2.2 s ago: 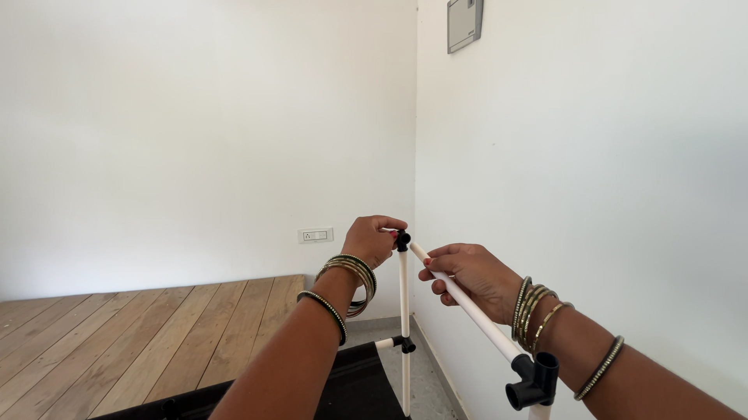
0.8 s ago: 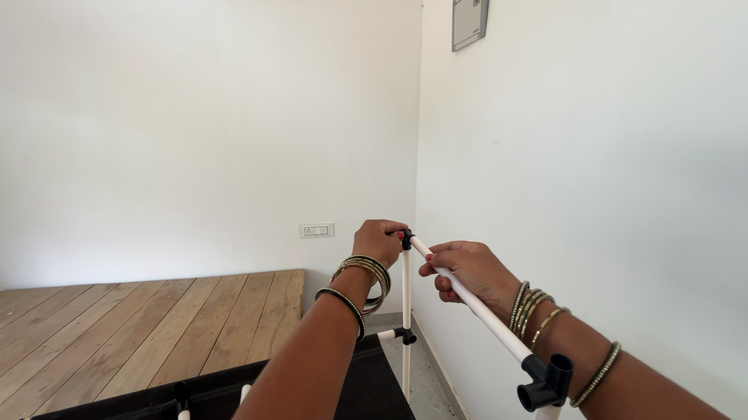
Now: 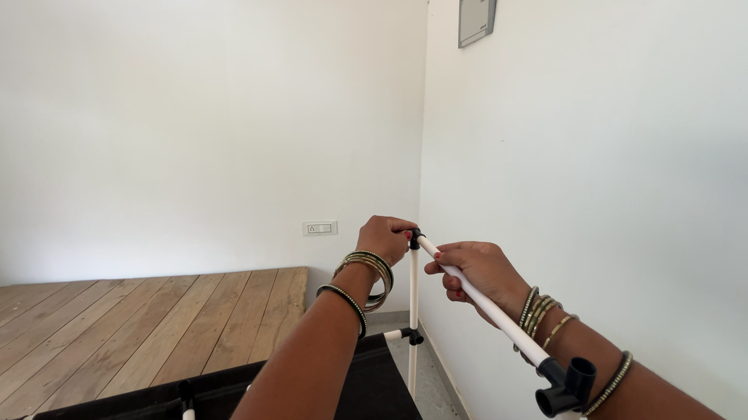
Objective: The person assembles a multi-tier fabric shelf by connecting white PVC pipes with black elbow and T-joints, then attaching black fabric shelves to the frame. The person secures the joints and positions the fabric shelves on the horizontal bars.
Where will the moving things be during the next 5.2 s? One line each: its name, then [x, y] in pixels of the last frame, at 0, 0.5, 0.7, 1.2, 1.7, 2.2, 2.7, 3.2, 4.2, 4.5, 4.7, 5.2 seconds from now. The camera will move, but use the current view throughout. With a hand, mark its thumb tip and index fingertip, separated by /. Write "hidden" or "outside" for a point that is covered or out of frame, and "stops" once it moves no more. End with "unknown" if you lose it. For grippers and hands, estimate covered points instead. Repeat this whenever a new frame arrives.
white pipe with black joint: [485, 304] [485, 303] [486, 304] [482, 294] [480, 291] [483, 288] [465, 287] stops
white pipe with black joint: [188, 414] [188, 414] [188, 414] [188, 414] [188, 414] [188, 414] [188, 414] [188, 414] outside outside outside outside
black corner joint: [415, 238] [413, 238] [412, 241] [411, 233] [417, 230] [405, 255] stops
left hand: [404, 235]/[416, 230] [406, 236]/[418, 231] [406, 237]/[418, 232] [398, 234]/[405, 227] [406, 225]/[415, 232] [399, 236]/[405, 235] [340, 264]/[353, 275] [272, 308]/[285, 316] outside/[232, 417] [238, 414]/[221, 419] [220, 413]/[209, 414] [183, 384]/[187, 387]
right hand: [443, 255]/[433, 252] [439, 253]/[429, 250] [438, 254]/[428, 252] [439, 247]/[429, 249] [439, 243]/[429, 250] [447, 244]/[438, 256] [465, 232]/[460, 236] [482, 189]/[474, 194] [306, 359]/[306, 359] [287, 390]/[283, 393] [275, 396]/[271, 400] [218, 393]/[214, 396]

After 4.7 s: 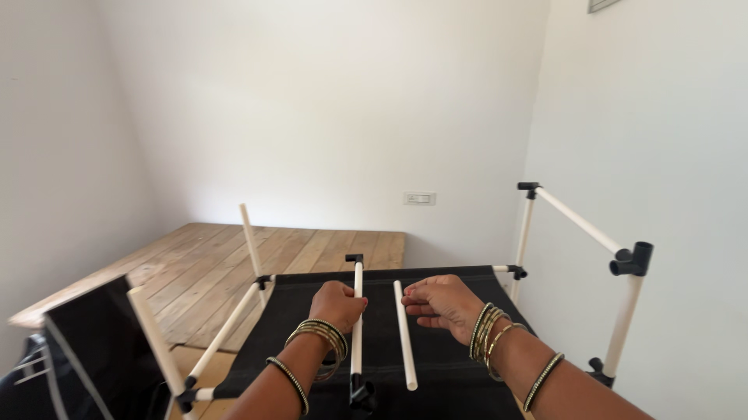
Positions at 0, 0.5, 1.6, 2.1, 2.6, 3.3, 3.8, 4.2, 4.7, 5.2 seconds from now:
white pipe with black joint: [358, 321] [347, 302] [289, 282] [210, 256] [145, 248] [126, 236] [139, 221] [145, 215] [152, 225] [154, 226]
black four-way joint: [360, 393] [347, 373] [326, 336] [285, 304] [260, 288] [206, 278] [201, 275] [200, 279] [186, 271] [183, 267]
left hand: [365, 302]/[355, 303] [345, 276]/[345, 281] [315, 265]/[317, 273] [274, 246]/[280, 256] [226, 238]/[235, 237] [189, 249]/[199, 280] [188, 252]/[198, 279] [193, 258]/[198, 282] [169, 254]/[182, 260] [184, 262]/[185, 250]
right hand: [410, 291]/[404, 295] [375, 280]/[370, 284] [306, 282]/[303, 299] [271, 252]/[271, 272] [253, 239]/[251, 247] [223, 231]/[228, 243] [227, 219]/[222, 228] [229, 216]/[222, 224] [234, 225]/[226, 230] [233, 225]/[222, 236]

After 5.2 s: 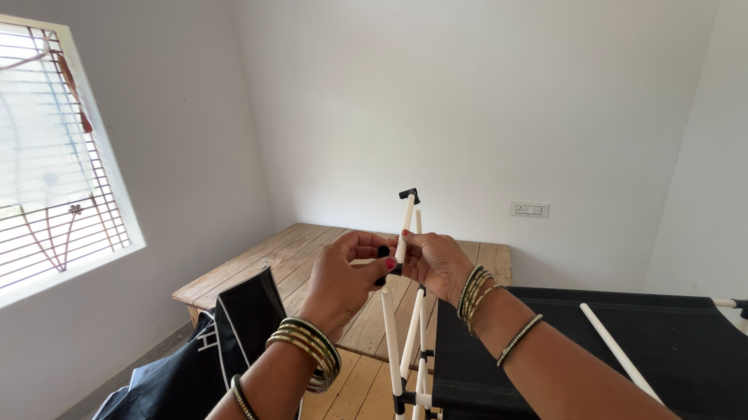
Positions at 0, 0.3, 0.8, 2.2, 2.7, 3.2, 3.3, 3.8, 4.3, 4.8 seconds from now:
white pipe with black joint: [406, 231] [407, 233] [410, 237] [406, 244] [406, 248] [412, 241] [411, 242] [415, 241] [399, 238] [391, 242]
black four-way joint: [387, 266] [387, 279] [389, 281] [390, 288] [390, 291] [392, 289] [394, 290] [396, 291] [390, 287] [376, 291]
left hand: [394, 262]/[389, 251] [395, 272]/[385, 262] [402, 275]/[378, 273] [396, 283]/[397, 294] [398, 284]/[400, 298] [400, 283]/[404, 302] [401, 285]/[403, 308] [400, 284]/[406, 307] [390, 283]/[395, 295] [360, 242]/[366, 279]
right hand: [405, 229]/[395, 239] [409, 230]/[400, 236] [412, 233]/[405, 238] [405, 246]/[397, 251] [407, 251]/[399, 254] [403, 238]/[399, 247] [403, 242]/[398, 247] [403, 243]/[398, 249] [390, 241]/[384, 250] [381, 242]/[375, 254]

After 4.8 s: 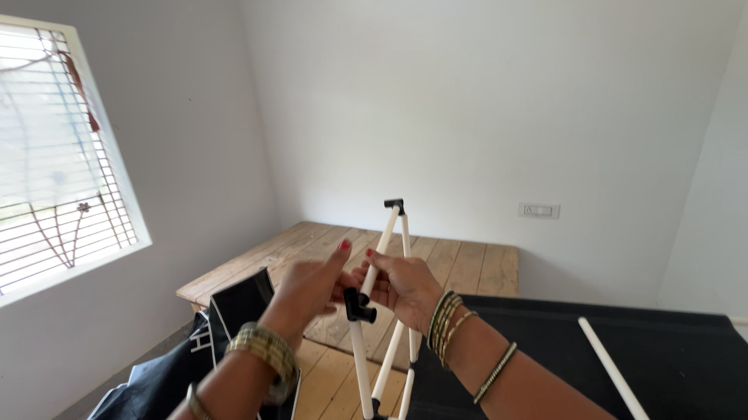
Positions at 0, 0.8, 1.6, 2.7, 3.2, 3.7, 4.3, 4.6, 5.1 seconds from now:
white pipe with black joint: [381, 250] [383, 258] [384, 265] [386, 270] [385, 272] [384, 273] [382, 269] [389, 283] [391, 281]
left hand: [346, 250]/[354, 289] [400, 203]/[386, 212] [410, 201]/[408, 210] [413, 200]/[410, 212] [408, 217]/[397, 222] [407, 215]/[392, 222] [391, 219]/[400, 217] [396, 220]/[400, 219] [402, 220]/[405, 222]
right hand: [371, 250]/[364, 262] [388, 243]/[373, 263] [386, 243]/[379, 252] [391, 231]/[378, 241] [387, 234]/[374, 244] [389, 234]/[373, 243] [391, 233]/[374, 243] [400, 241]/[379, 253] [398, 233]/[407, 231]

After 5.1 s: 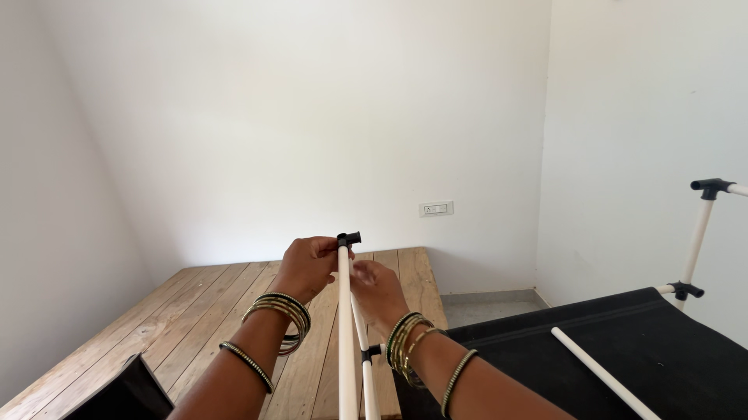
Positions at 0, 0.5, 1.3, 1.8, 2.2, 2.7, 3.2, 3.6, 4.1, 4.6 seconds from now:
white pipe with black joint: [346, 333] [348, 333] [351, 336] [347, 336] [353, 346] [353, 315] [342, 305] [339, 313] [338, 313] [322, 306]
left hand: [346, 253]/[350, 254] [348, 257]/[353, 261] [351, 255]/[351, 262] [354, 247]/[344, 273] [358, 252]/[349, 281] [358, 267]/[340, 262] [343, 306]/[352, 316] [349, 337]/[363, 366] [343, 358]/[363, 375] [350, 337]/[345, 341]
right hand: [343, 270]/[353, 263] [347, 276]/[341, 278] [350, 274]/[346, 291] [350, 277]/[344, 283] [352, 288]/[357, 308] [352, 299]/[347, 318] [345, 340]/[328, 371] [347, 384]/outside [347, 364]/outside [367, 360]/[353, 400]

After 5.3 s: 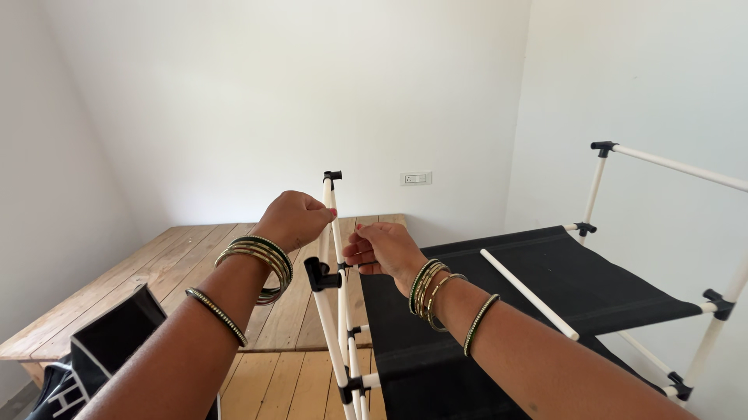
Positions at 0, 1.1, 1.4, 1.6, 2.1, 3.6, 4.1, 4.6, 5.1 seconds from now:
white pipe with black joint: [325, 228] [347, 253] [347, 256] [349, 256] [344, 252] [343, 227] stops
plain white pipe: [527, 293] [527, 293] [527, 293] [527, 293] [527, 293] [537, 285] [540, 277] [583, 279] [637, 278]
left hand: [336, 214]/[321, 222] [354, 187]/[349, 188] [353, 189]/[347, 191] [353, 188]/[349, 191] [345, 182]/[344, 186] [428, 209]/[424, 213] [502, 254]/[490, 264] [543, 261]/[547, 278] [601, 267]/[595, 280]
right hand: [360, 227]/[352, 243] [338, 223]/[338, 221] [339, 222]/[337, 230] [341, 223]/[339, 231] [377, 241]/[381, 237] [518, 288]/[518, 287] [514, 271]/[508, 267] [559, 274]/[550, 270] [613, 273]/[598, 271]

